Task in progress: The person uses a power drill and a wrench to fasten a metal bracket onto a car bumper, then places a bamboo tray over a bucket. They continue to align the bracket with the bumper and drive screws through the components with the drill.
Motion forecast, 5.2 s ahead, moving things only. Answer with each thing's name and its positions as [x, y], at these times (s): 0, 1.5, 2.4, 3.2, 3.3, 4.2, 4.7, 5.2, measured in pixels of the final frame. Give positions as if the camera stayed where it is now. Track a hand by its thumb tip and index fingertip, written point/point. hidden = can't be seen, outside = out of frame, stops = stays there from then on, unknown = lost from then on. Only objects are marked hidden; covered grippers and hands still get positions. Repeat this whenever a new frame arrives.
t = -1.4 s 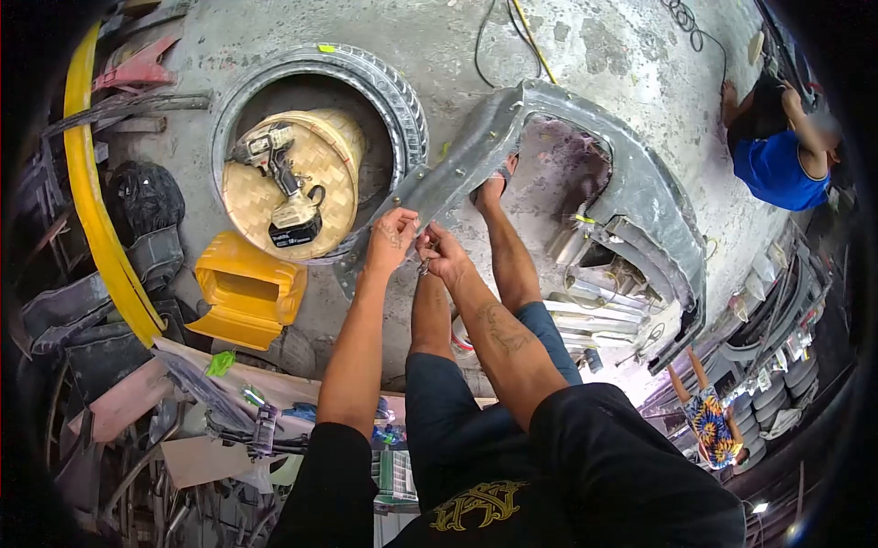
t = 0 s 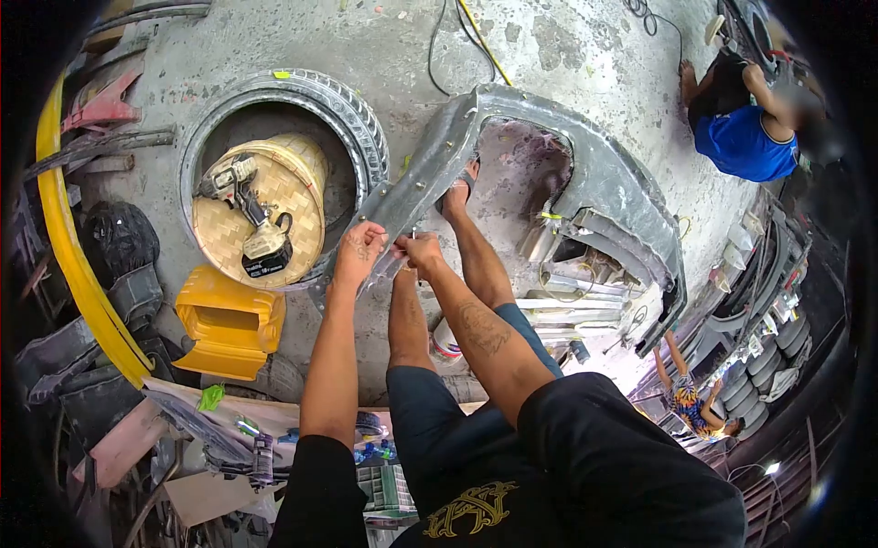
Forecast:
cordless power drill: [250, 208] [250, 208] [214, 274] [363, 212] [360, 210] [342, 216] [253, 278] [254, 239]
small metal wrench: [413, 237] [293, 189] hidden [440, 221] [440, 220] [422, 189] [412, 172] [438, 183]
left hand: [384, 235]/[382, 232] [265, 205]/[266, 200] [216, 257]/[222, 261] [398, 190]/[391, 201] [393, 194]/[385, 204] [372, 195]/[379, 205] [267, 274]/[243, 263] [273, 236]/[240, 243]
right hand: [395, 237]/[395, 242] [278, 198]/[289, 199] [454, 222]/[455, 228] [433, 195]/[430, 191] [435, 196]/[430, 191] [440, 196]/[455, 191] [414, 187]/[412, 168] [412, 183]/[417, 174]

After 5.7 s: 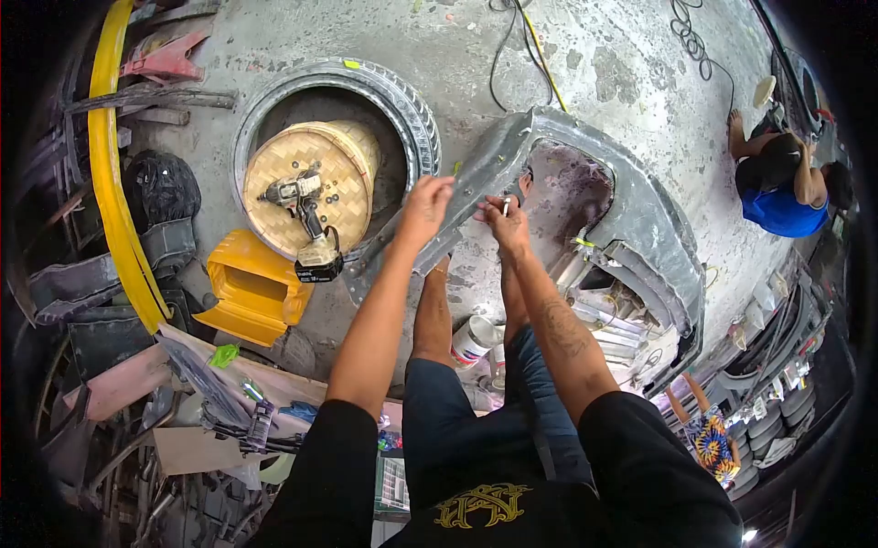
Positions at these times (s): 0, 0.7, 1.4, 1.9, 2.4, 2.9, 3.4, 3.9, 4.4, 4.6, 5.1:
small metal wrench: [505, 207] [499, 211] [482, 233] [472, 235] [477, 238] [472, 235] [478, 235] [481, 236] [483, 236] [479, 237] [505, 229]
left hand: [443, 186]/[446, 181] [473, 188]/[470, 185] [471, 191]/[470, 186] [476, 189]/[469, 190] [475, 190]/[471, 189] [475, 191]/[468, 191] [473, 191]/[468, 190] [474, 191]/[469, 191] [474, 193]/[468, 194] [477, 192]/[469, 191] [339, 189]/[339, 186]
right hand: [489, 200]/[486, 195] [481, 200]/[478, 197] [479, 199]/[476, 197] [479, 196]/[475, 200] [484, 195]/[477, 203] [477, 198]/[470, 204] [483, 194]/[476, 202] [483, 194]/[477, 201] [480, 197]/[474, 204] [478, 199]/[472, 205] [479, 228]/[476, 230]

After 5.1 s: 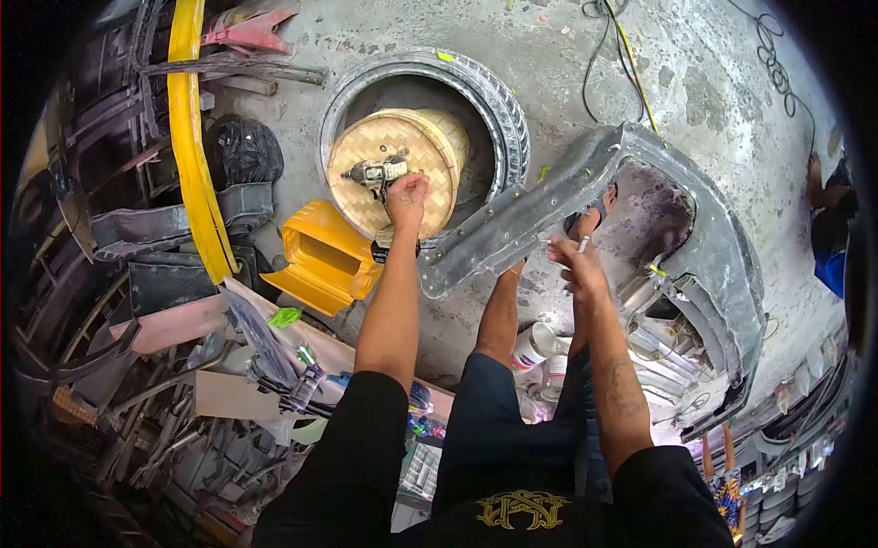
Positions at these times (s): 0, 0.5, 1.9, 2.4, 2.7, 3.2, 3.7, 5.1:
cordless power drill: [386, 189] [387, 196] [550, 153] [544, 145] [548, 143] [548, 139] [552, 141] [447, 176]
small metal wrench: [583, 245] [444, 188] [592, 203] [596, 209] [590, 217] [591, 211] [588, 208] [615, 201]
left hand: [424, 179]/[425, 176] [387, 201]/[365, 193] [576, 148]/[568, 163] [565, 144]/[555, 156] [568, 141]/[559, 154] [564, 141]/[556, 155] [568, 139]/[560, 154] [459, 183]/[457, 179]
right hand: [558, 240]/[554, 240] [419, 196]/[428, 203] [599, 185]/[596, 183] [604, 187]/[598, 186] [594, 192]/[589, 191] [598, 187]/[594, 185] [596, 186]/[592, 184] [601, 201]/[610, 190]

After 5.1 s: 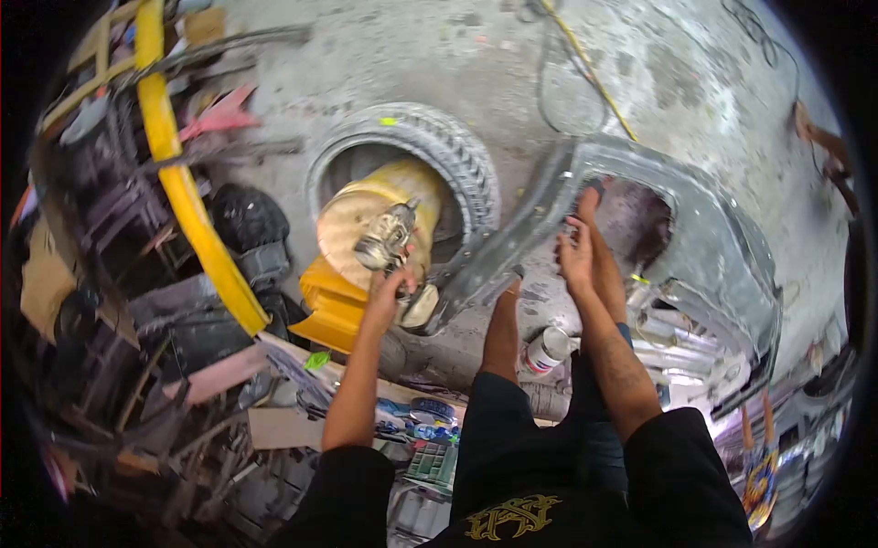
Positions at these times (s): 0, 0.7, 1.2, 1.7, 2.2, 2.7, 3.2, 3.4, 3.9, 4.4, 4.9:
cordless power drill: [395, 263] [369, 251] stops
small metal wrench: [572, 232] [562, 226] [563, 224] [567, 219] [562, 220] [563, 219] [562, 221] [562, 219] [565, 229] [551, 260] [404, 270]
left hand: [407, 266]/[408, 259] [379, 246]/[348, 253] [530, 218]/[537, 208] [540, 213]/[540, 210] [543, 208]/[538, 211] [544, 206]/[538, 209] [542, 210]/[538, 208] [540, 210]/[534, 210] [542, 216]/[538, 213] [447, 246]/[449, 240] [360, 258]/[352, 255]
right hand: [558, 236]/[566, 221] [553, 225]/[556, 213] [548, 224]/[549, 218] [549, 221]/[551, 217] [551, 224]/[558, 220] [547, 224]/[557, 219] [549, 225]/[555, 222] [549, 225]/[557, 221] [551, 236]/[561, 232] [538, 269]/[544, 265] [395, 277]/[404, 272]

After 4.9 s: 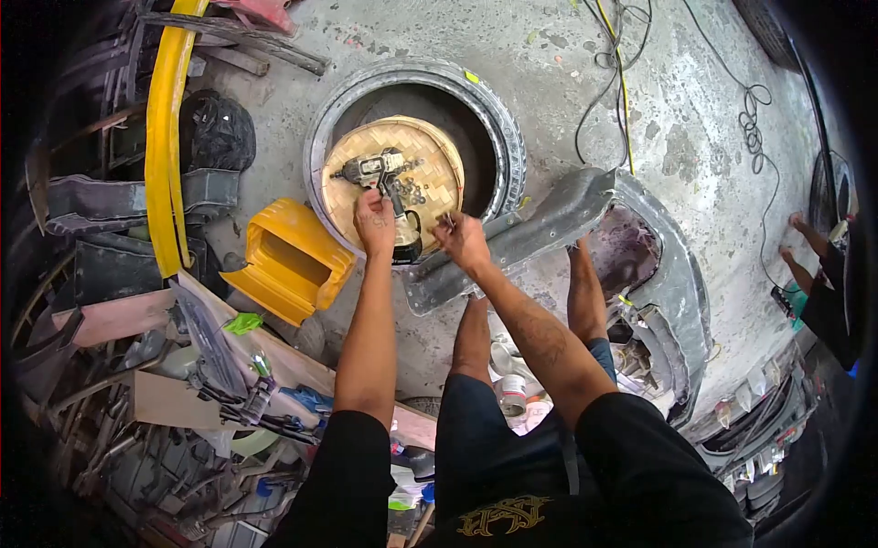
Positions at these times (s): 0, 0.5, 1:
cordless power drill: [388, 195] [365, 215] [544, 195]
small metal wrench: [447, 222] [611, 251] hidden
left hand: [388, 196]/[375, 190] [379, 191]/[350, 192] [583, 182]/[572, 193]
right hand: [435, 227]/[442, 225] [610, 249]/[603, 249] [610, 208]/[605, 210]

